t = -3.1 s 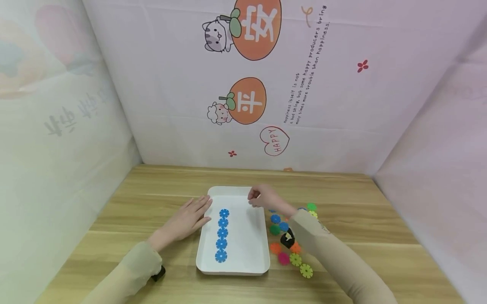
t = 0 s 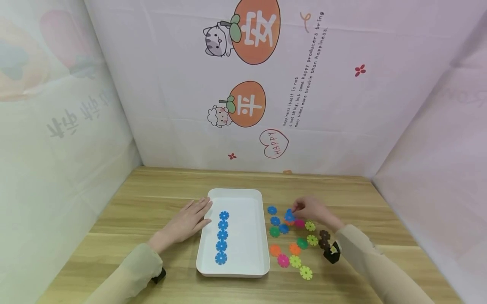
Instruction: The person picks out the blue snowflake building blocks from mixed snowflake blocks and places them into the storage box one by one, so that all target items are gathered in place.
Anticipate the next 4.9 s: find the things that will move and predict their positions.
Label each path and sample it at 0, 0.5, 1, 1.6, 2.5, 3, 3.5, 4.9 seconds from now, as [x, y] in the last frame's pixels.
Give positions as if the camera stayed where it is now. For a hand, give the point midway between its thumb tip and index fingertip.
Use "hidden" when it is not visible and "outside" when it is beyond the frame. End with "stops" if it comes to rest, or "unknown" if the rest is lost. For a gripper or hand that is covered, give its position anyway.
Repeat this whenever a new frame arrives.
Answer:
blue snowflake block: [290, 217] [266, 229] [245, 243] [243, 255] stops
right hand: [297, 215] [275, 225] [254, 238] [249, 249] [264, 225] [293, 207] [299, 210] [299, 209]

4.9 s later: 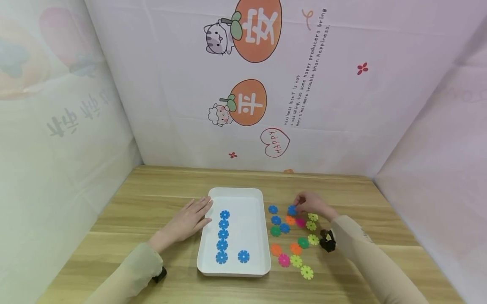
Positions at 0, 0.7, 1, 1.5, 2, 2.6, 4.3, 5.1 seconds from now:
blue snowflake block: [292, 210] [271, 217] [257, 224] [247, 236] [247, 243] [244, 245] stops
right hand: [300, 209] [280, 215] [266, 221] [255, 232] [253, 237] [250, 240] [293, 228] [291, 230]

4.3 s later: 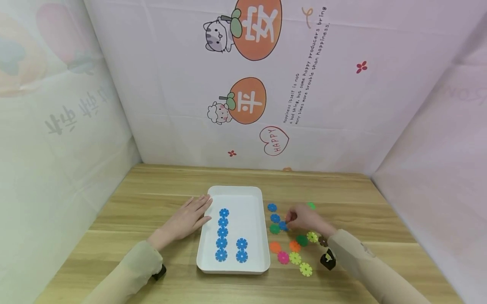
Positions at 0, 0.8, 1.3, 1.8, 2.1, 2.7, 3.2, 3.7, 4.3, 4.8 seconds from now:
blue snowflake block: [283, 225] [283, 224] [284, 225] [275, 215] [261, 213] [246, 227] [242, 231] stops
right hand: [292, 226] [290, 228] [292, 226] [283, 213] [269, 212] [252, 223] [248, 227] [248, 228] [260, 214] [282, 215]

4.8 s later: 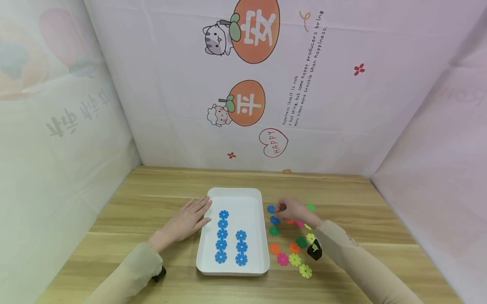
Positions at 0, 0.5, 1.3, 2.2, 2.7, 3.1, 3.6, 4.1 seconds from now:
blue snowflake block: [275, 220] [274, 219] [274, 219] [264, 208] [247, 217] [241, 223] stops
right hand: [281, 216] [281, 220] [282, 220] [272, 206] [254, 214] [249, 220] [249, 221] [253, 213]

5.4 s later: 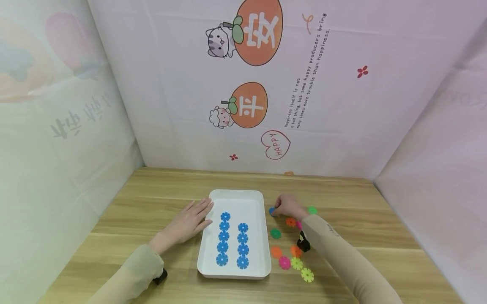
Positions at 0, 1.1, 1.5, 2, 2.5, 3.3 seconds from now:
blue snowflake block: [272, 211] [270, 204] [255, 204] [245, 215] stops
right hand: [279, 213] [278, 202] [263, 203] [253, 212] stops

